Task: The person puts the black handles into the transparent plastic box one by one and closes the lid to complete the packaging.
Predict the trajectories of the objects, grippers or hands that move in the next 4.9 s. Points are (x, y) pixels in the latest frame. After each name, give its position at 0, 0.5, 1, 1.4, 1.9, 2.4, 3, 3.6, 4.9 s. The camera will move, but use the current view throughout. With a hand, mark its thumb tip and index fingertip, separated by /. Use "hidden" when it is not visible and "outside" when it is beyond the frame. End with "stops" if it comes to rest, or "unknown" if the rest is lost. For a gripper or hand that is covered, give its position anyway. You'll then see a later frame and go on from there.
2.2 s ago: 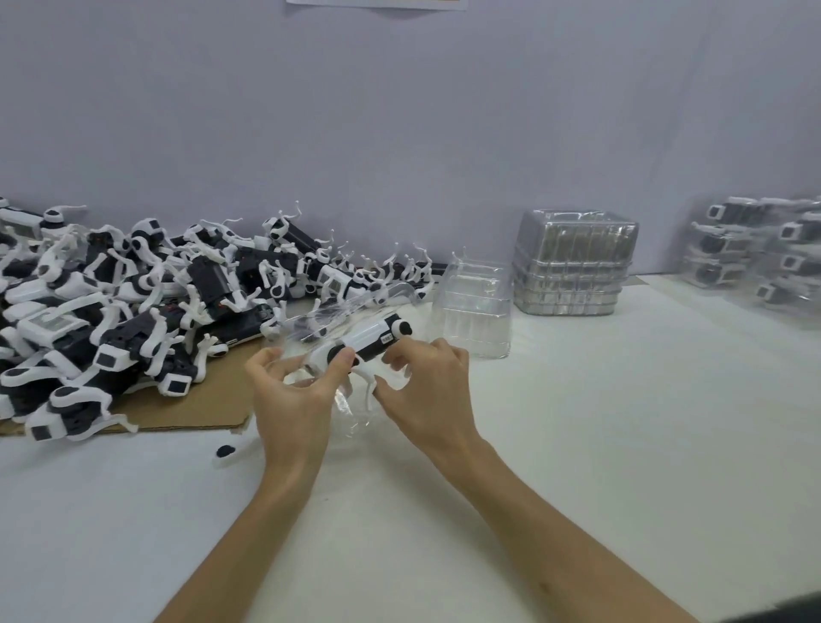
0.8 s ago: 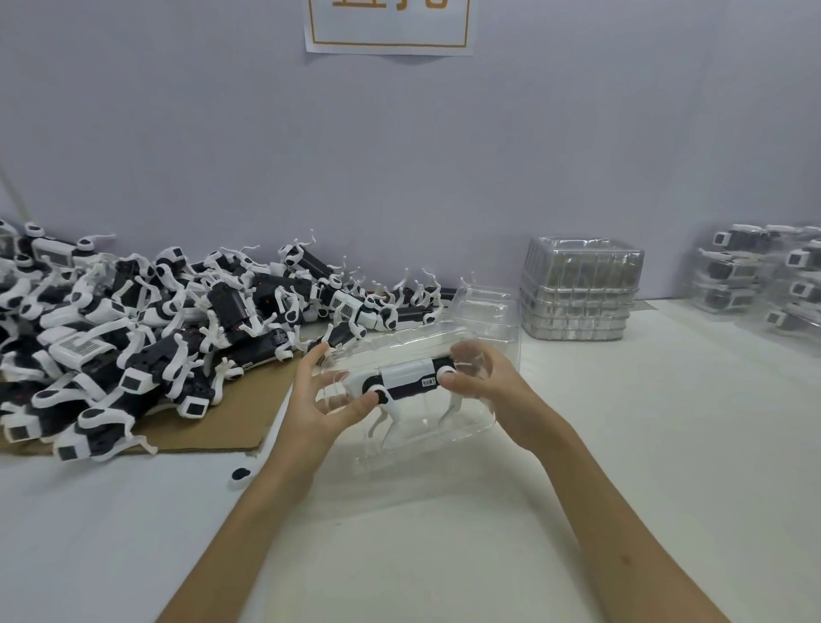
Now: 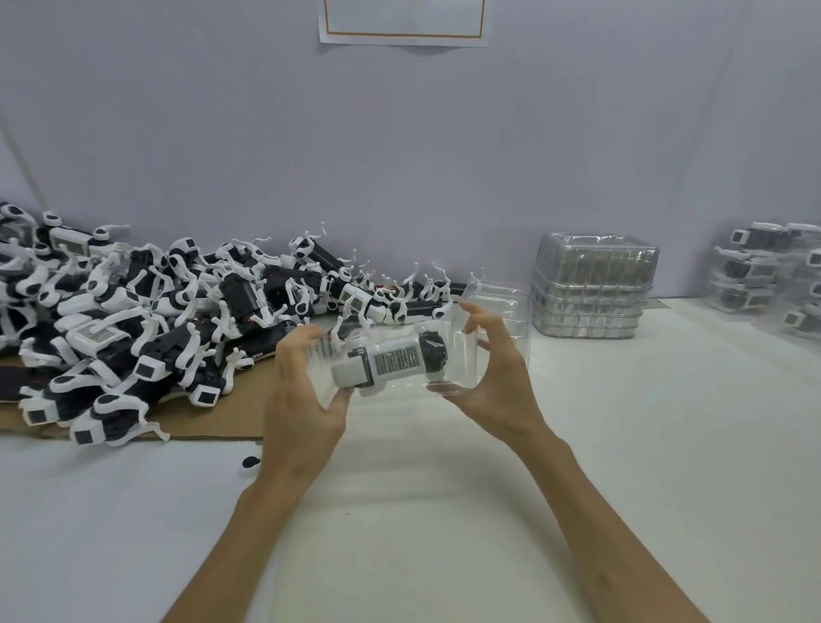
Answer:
black and white toy robot dog: (390, 360) (408, 381) (432, 397) (424, 401) (496, 409) (496, 409) hidden hidden hidden
clear plastic packaging tray: (393, 356) (408, 388) (427, 420) (428, 420) (502, 430) (502, 430) hidden hidden hidden
clear plastic packaging tray: hidden hidden hidden hidden hidden hidden (487, 323) (473, 286) (331, 334)
nested clear plastic trays: (495, 319) (495, 319) (495, 319) (495, 319) (495, 319) (495, 319) (484, 332) (442, 354) (499, 321)
left hand: (352, 389)/(320, 329) (378, 376)/(338, 349) (375, 386)/(364, 368) (375, 388)/(366, 369) (328, 375)/(345, 367) (337, 379)/(354, 368) (351, 388)/(367, 377) (372, 382)/(380, 381) (328, 365)/(291, 364)
right hand: (425, 382)/(463, 334) (437, 358)/(450, 358) (475, 368)/(484, 333) (424, 399)/(394, 407) (340, 408)/(363, 363) (557, 375)/(556, 364) (483, 339)/(483, 326) (452, 344)/(451, 327) (437, 388)/(426, 359)

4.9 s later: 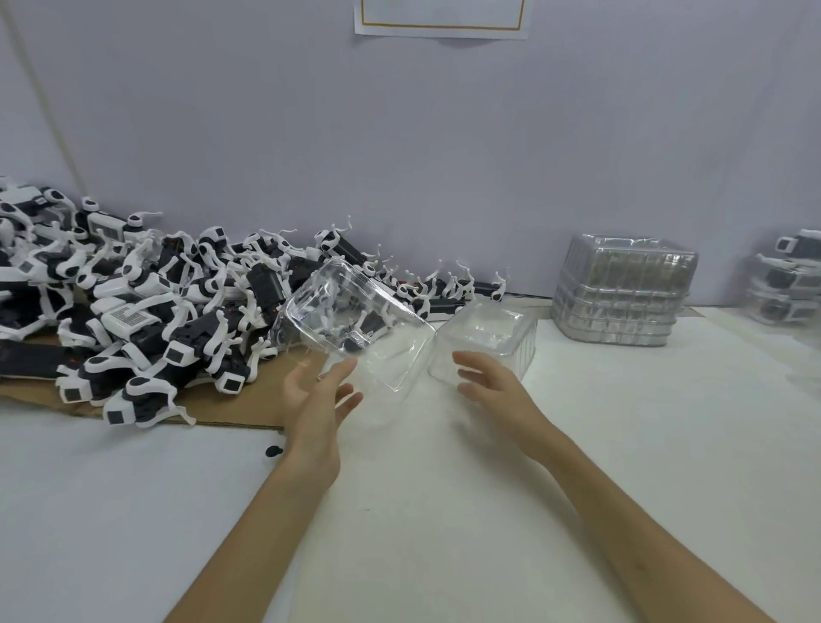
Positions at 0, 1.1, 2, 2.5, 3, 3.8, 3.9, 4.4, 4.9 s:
black and white toy robot dog: (363, 333) (363, 333) (363, 333) (363, 333) (363, 333) (363, 333) (377, 325) (377, 309) (506, 297)
clear plastic packaging tray: (357, 328) (434, 373) (457, 389) (421, 381) (420, 411) (431, 408) (430, 408) (439, 409) (439, 416)
left hand: (353, 359)/(316, 356) (401, 374)/(361, 346) (457, 409)/(401, 340) (379, 363)/(351, 346) (343, 360)/(332, 347) (355, 324)/(339, 301) (357, 329)/(348, 309) (374, 291)/(379, 301) (485, 340)/(483, 340)
right hand: (461, 387)/(451, 358) (488, 351)/(490, 333) (451, 400)/(451, 386) (454, 381)/(444, 368) (439, 407)/(436, 394) (457, 381)/(451, 383) (458, 379)/(452, 383) (473, 364)/(465, 368) (493, 325)/(499, 307)

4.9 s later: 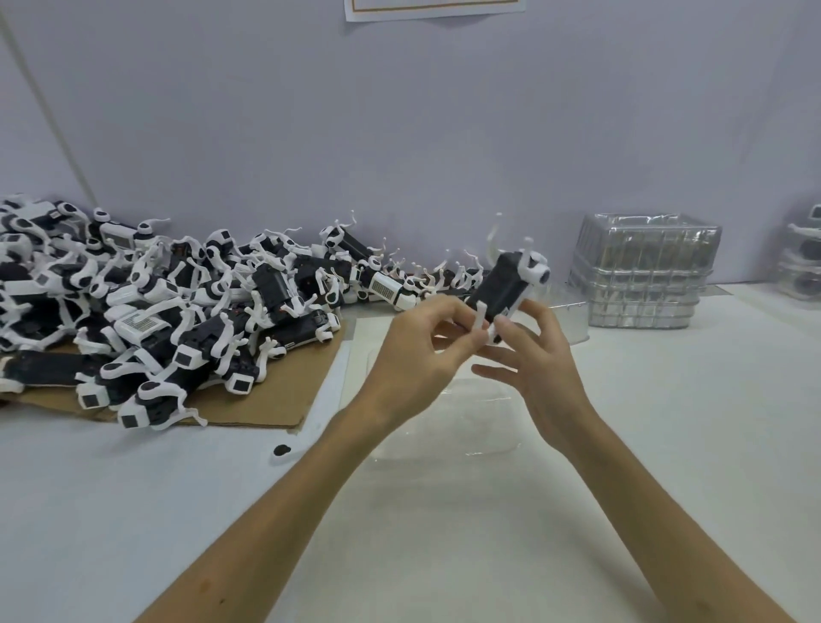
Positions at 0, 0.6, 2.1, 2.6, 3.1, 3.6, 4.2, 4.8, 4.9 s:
black and white toy robot dog: (505, 285) (490, 291) (440, 387) (436, 382) (434, 381) (434, 358) (433, 360) (427, 363) (427, 362)
clear plastic packaging tray: (445, 414) (445, 414) (432, 417) (439, 413) (434, 400) (435, 366) (438, 372) (432, 374) (430, 375)
left hand: (486, 331)/(484, 331) (390, 372)/(371, 333) (379, 379)/(403, 364) (375, 381)/(398, 358) (374, 382)/(396, 367) (412, 379)/(389, 353) (421, 401)/(373, 330) (420, 376)/(370, 323) (413, 375)/(370, 323)
right hand: (495, 315)/(502, 296) (514, 325)/(518, 288) (480, 349)/(471, 339) (478, 357)/(481, 342) (476, 365)/(481, 343) (478, 359)/(502, 303) (477, 362)/(491, 313) (473, 366)/(492, 308) (472, 368)/(492, 310)

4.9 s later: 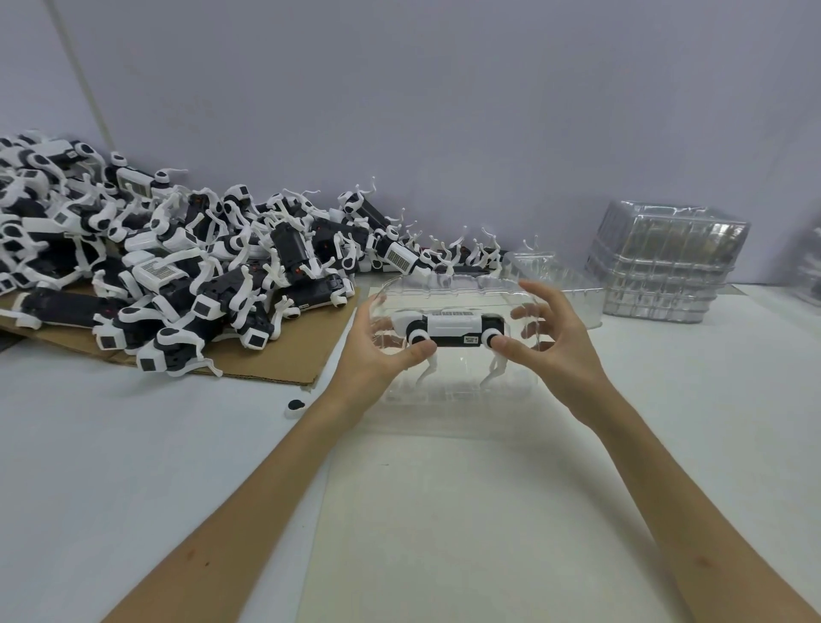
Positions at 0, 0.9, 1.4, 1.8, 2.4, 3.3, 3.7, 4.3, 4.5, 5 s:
black and white toy robot dog: (450, 329) (450, 332) (458, 332) (456, 329) (427, 321) (431, 334) (468, 348) (523, 359) (541, 355) (630, 348)
clear plastic packaging tray: (454, 340) (442, 336) (453, 337) (450, 337) (427, 331) (428, 352) (473, 368) (528, 378) (547, 378) (640, 373)
left hand: (434, 342)/(391, 288) (449, 341)/(374, 298) (462, 346)/(380, 292) (459, 341)/(377, 287) (401, 318)/(398, 340) (386, 328)/(372, 304) (428, 342)/(410, 316) (442, 363)/(455, 347) (437, 370)/(455, 341) (363, 338)/(374, 320)
right hand: (493, 339)/(516, 285) (445, 364)/(464, 354) (450, 358)/(470, 358) (455, 355)/(469, 354) (521, 306)/(507, 308) (505, 331)/(508, 295) (454, 354)/(448, 316) (506, 332)/(499, 349) (493, 321)/(494, 287) (534, 325)/(540, 312)

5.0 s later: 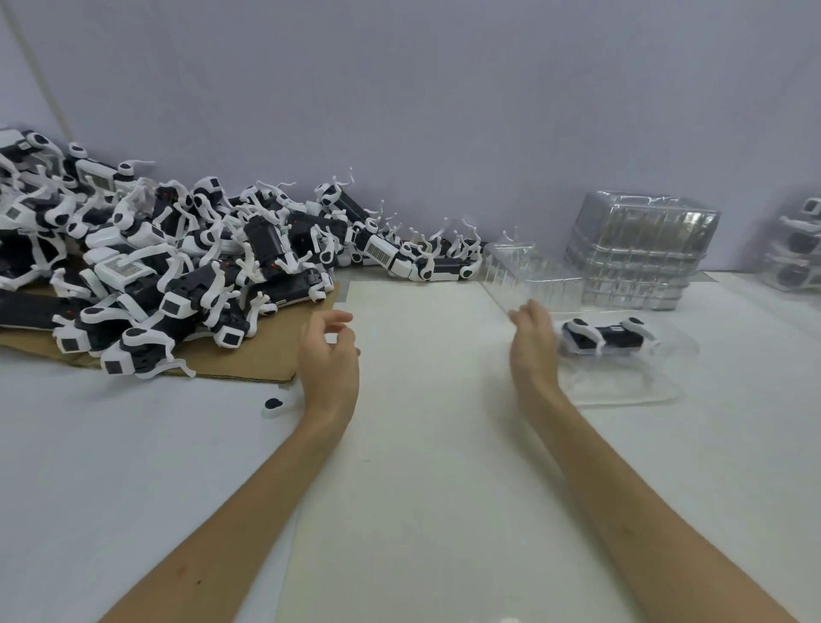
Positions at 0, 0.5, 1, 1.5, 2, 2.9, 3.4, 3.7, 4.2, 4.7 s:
black and white toy robot dog: (607, 337) (803, 335) hidden hidden hidden hidden hidden hidden hidden hidden
clear plastic packaging tray: (616, 361) (765, 333) (765, 333) (765, 333) hidden hidden hidden hidden hidden hidden
nested clear plastic trays: (534, 279) (534, 279) (520, 279) (478, 267) (401, 301) (431, 283) (427, 291) (429, 291) (428, 291) (420, 291)
left hand: (342, 333)/(352, 315) (357, 341)/(373, 331) (364, 346)/(381, 337) (387, 340)/(406, 356) (397, 324)/(416, 327) (431, 344)/(455, 338) (434, 344)/(457, 333) (436, 347)/(461, 335) (438, 348)/(465, 350) (432, 341)/(451, 345)
right hand: (513, 315)/(519, 303) (542, 314)/(543, 297) (522, 295)/(533, 285) (499, 272)/(498, 286) (451, 341)/(447, 335) (433, 344)/(463, 277) (435, 357)/(454, 289) (437, 356)/(456, 289) (434, 361)/(453, 298) (427, 358)/(447, 289)

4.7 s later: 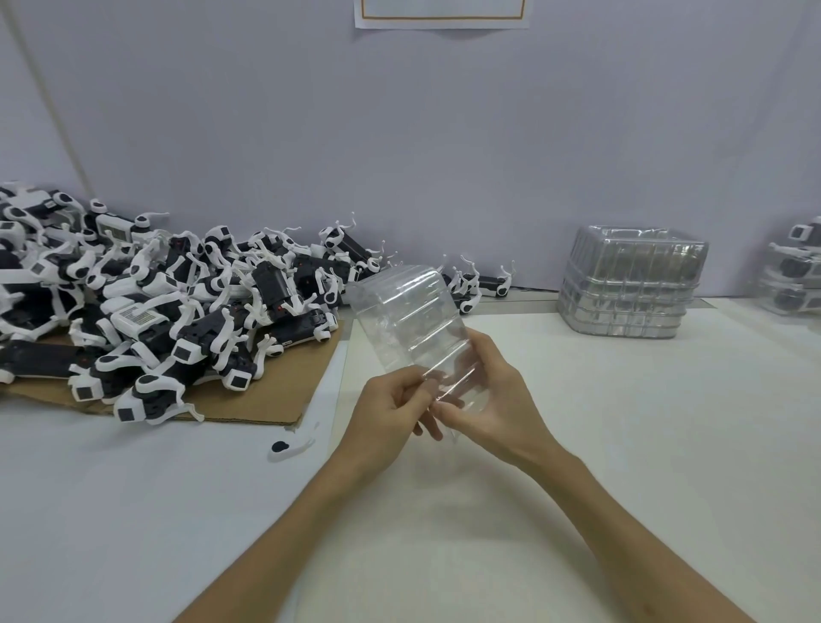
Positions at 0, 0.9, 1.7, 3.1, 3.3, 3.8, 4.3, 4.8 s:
nested clear plastic trays: (418, 339) (396, 332) (408, 344) (379, 347) (375, 346) (405, 345) (434, 362) (411, 326)
clear plastic packaging tray: hidden (539, 302) (533, 353) stops
clear plastic packaging tray: hidden hidden hidden (511, 353) (512, 353) (540, 345) stops
left hand: (433, 381)/(452, 384) (384, 369)/(399, 376) (426, 386)/(429, 397) (353, 378)/(356, 372) (342, 381)/(349, 376) (352, 391)/(356, 388) (376, 397)/(377, 377) (415, 406)/(392, 395)
right hand: (428, 398)/(445, 330) (528, 350)/(573, 292) (437, 381)/(438, 363) (546, 359)/(532, 323) (549, 362)/(524, 355) (480, 351)/(475, 330) (475, 367)/(481, 320) (476, 368)/(476, 357)

